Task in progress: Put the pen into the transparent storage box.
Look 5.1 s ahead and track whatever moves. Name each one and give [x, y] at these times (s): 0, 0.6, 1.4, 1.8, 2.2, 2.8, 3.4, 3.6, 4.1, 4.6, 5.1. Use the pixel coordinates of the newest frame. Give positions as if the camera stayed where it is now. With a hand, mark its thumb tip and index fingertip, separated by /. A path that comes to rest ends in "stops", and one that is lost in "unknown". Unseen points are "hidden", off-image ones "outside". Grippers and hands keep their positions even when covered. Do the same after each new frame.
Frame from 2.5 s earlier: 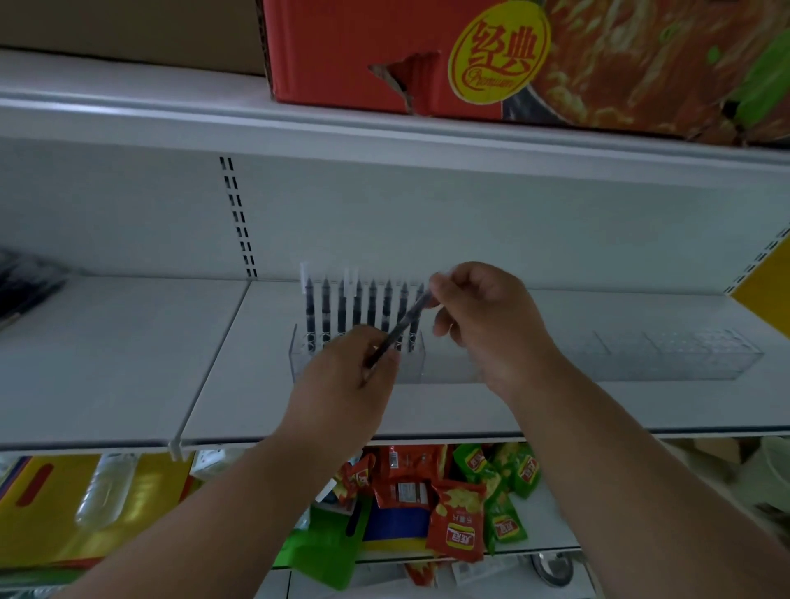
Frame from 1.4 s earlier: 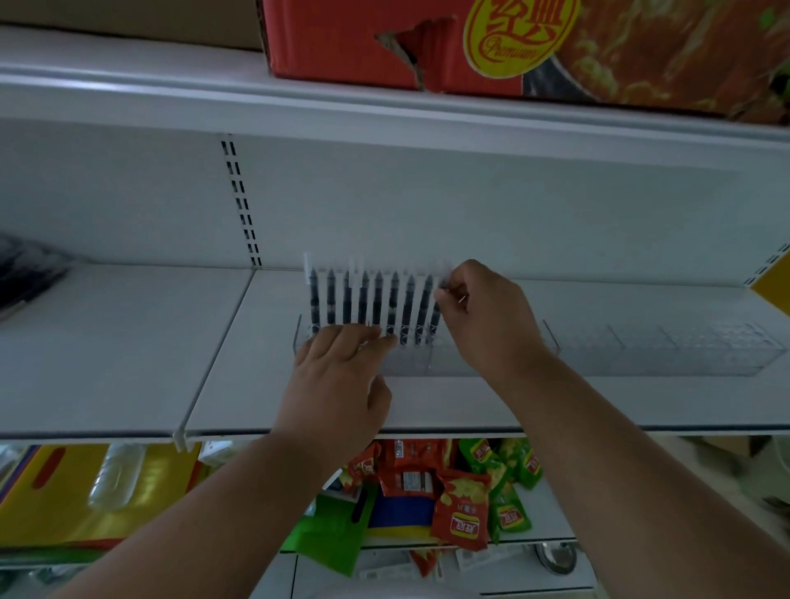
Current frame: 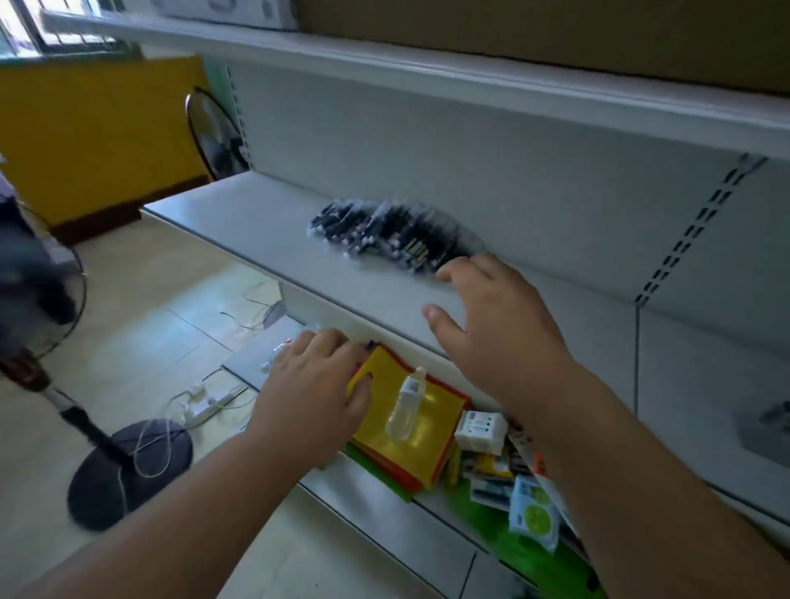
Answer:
black pen with clear cap: hidden hidden hidden hidden hidden [333, 189] [326, 158] [324, 163] [416, 253] outside outside
black pen with clear cap: hidden hidden hidden hidden hidden [314, 183] [317, 190] [320, 186] [417, 264] [657, 439] outside
black pen with clear cap: hidden hidden [315, 203] [309, 199] [305, 198] [303, 177] [308, 183] [316, 178] [411, 251] [643, 413] outside
left hand: [366, 377]/[361, 364] [314, 268]/[315, 264] [316, 215]/[310, 213] [311, 219]/[290, 222] [296, 211]/[287, 213] [292, 207]/[290, 212] [299, 207]/[289, 214] [299, 204]/[303, 213] [390, 280]/[386, 291] [604, 446]/[600, 469] outside/[788, 493]
right hand: [427, 300]/[438, 271] [354, 220]/[370, 205] [316, 190]/[336, 186] [324, 190]/[344, 184] [333, 193]/[349, 187] [359, 227]/[379, 225] [364, 212]/[359, 217] [359, 219]/[369, 210] [463, 300]/[446, 310] outside outside

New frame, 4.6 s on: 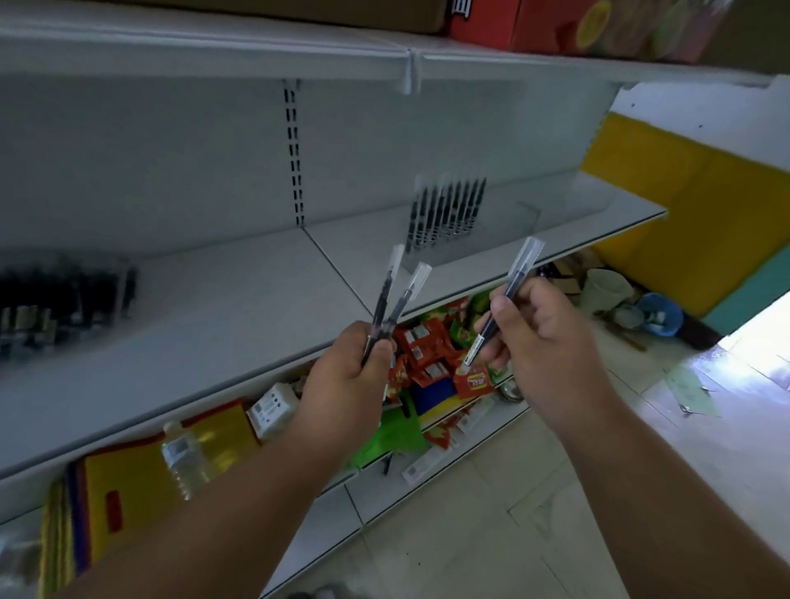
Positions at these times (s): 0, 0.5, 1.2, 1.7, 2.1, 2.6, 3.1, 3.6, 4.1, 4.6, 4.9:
black pen with clear cap: [501, 304] [543, 223] [511, 174] [514, 168] [515, 166] [499, 195] [539, 180] stops
black pen with clear cap: [401, 305] [465, 239] [475, 221] [487, 219] [489, 220] [482, 220] [508, 200] [525, 168] [516, 172] [496, 199] [506, 194]
black pen with clear cap: [385, 296] [453, 227] [467, 220] [481, 215] [482, 218] [476, 216] [501, 199] [484, 214] [487, 218] [485, 224] [499, 221]
left hand: [383, 336]/[392, 351] [446, 265]/[451, 279] [476, 248]/[484, 258] [494, 247]/[497, 252] [493, 250]/[498, 255] [480, 251]/[497, 254] [509, 230]/[512, 238] [488, 241]/[502, 247] [489, 246]/[506, 248] [489, 253]/[506, 258] [507, 242]/[513, 249]
right hand: [500, 295]/[489, 305] [537, 228]/[539, 237] [503, 174]/[504, 181] [503, 168]/[506, 173] [503, 165]/[506, 172] [483, 199]/[489, 200] [510, 201]/[517, 206] [535, 149]/[534, 158] [518, 158]/[524, 164] [495, 186]/[502, 188] [513, 192]/[513, 198]

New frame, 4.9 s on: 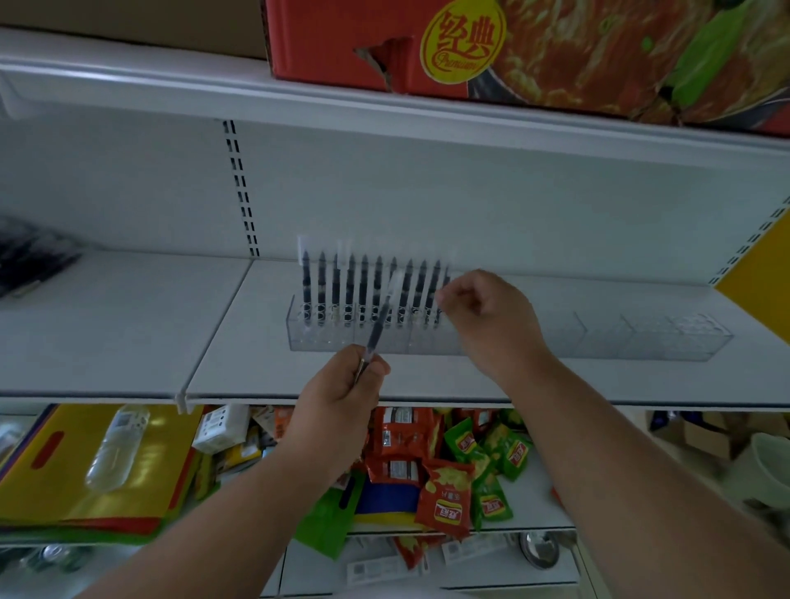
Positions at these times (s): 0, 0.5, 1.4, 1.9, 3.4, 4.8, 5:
black pen with clear cap: [379, 325] [474, 292] [459, 291] stops
left hand: [376, 359]/[388, 373] [411, 345]/[409, 336] [396, 362]/[403, 319] [392, 354]/[393, 316] outside outside outside
right hand: [439, 290]/[442, 299] [499, 264]/[493, 279] [464, 276]/[470, 284] [458, 298]/[469, 290] outside outside outside

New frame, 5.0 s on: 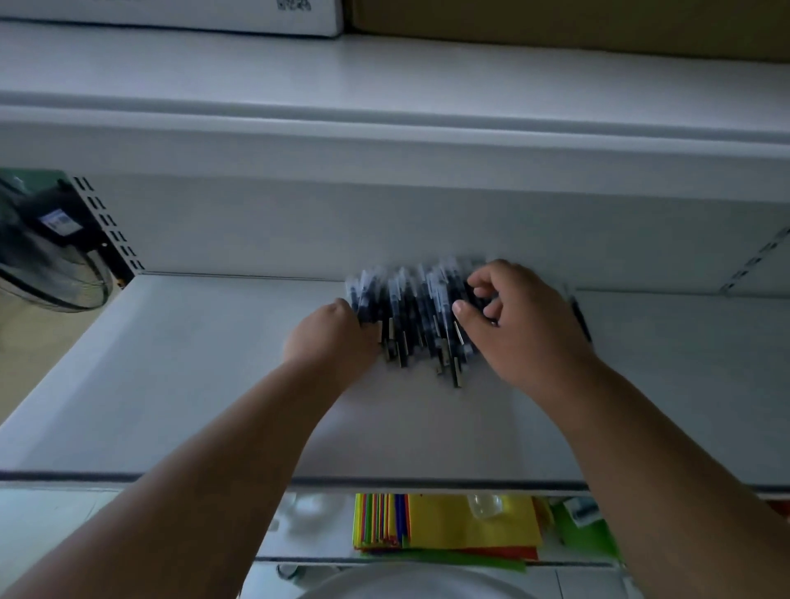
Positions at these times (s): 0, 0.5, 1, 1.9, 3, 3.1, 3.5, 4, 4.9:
black pen with clear cap: [444, 331] [444, 331] [439, 335] outside outside outside outside outside outside
black pen with clear cap: hidden [375, 298] [393, 301] outside outside outside outside outside outside
black pen with clear cap: [354, 300] [362, 288] [368, 301] outside outside outside outside outside outside
left hand: [361, 319]/[343, 331] [379, 347]/[379, 363] [379, 354]/[386, 357] outside outside outside outside outside outside
right hand: [458, 303]/[471, 286] [434, 376]/[466, 383] [458, 380]/[470, 388] outside outside outside outside outside outside

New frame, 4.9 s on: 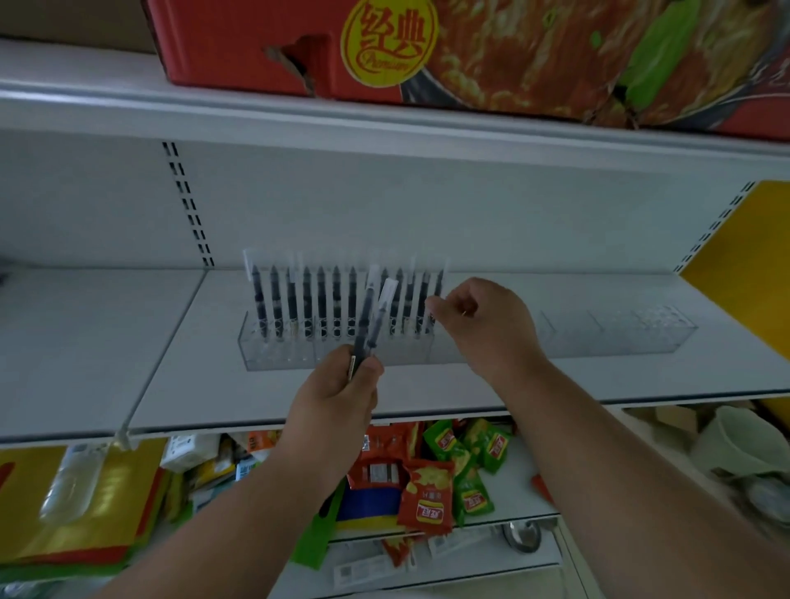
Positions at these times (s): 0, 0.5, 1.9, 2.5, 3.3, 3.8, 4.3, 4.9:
black pen with clear cap: [379, 317] [464, 309] [451, 297] stops
black pen with clear cap: [364, 319] [392, 324] [480, 287] [466, 300] stops
left hand: [369, 360]/[375, 379] [392, 360]/[410, 374] [440, 343]/[443, 348] [411, 366]/[410, 330] [428, 363]/[412, 334] [241, 475]/[226, 446] outside outside
right hand: [428, 298]/[446, 315] [490, 279]/[482, 294] [503, 250]/[496, 267] [472, 277]/[470, 283] [466, 317]/[471, 294] [275, 390]/[274, 346] outside outside

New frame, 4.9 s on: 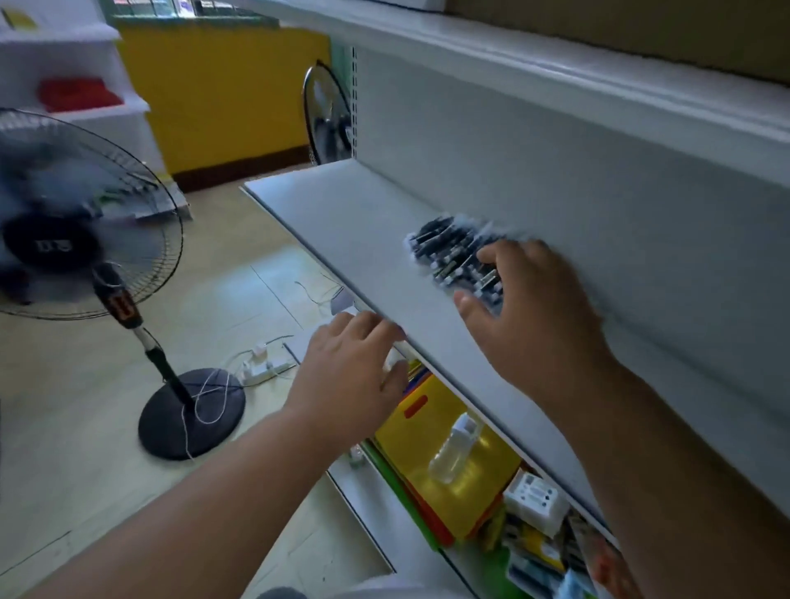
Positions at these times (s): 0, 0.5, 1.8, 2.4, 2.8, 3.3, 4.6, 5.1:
black pen with clear cap: hidden hidden [511, 261] [517, 231] [553, 296] hidden hidden hidden
pair of black pens: hidden hidden [418, 194] [428, 208] [486, 257] outside outside hidden
left hand: [402, 360]/[399, 341] [410, 248]/[415, 242] [397, 223]/[391, 232] [411, 232]/[418, 233] [458, 281]/[465, 290] outside outside unknown
right hand: [459, 290]/[484, 262] [447, 230]/[471, 220] [491, 266]/[513, 270] [503, 257]/[502, 260] [516, 319]/[538, 307] unknown

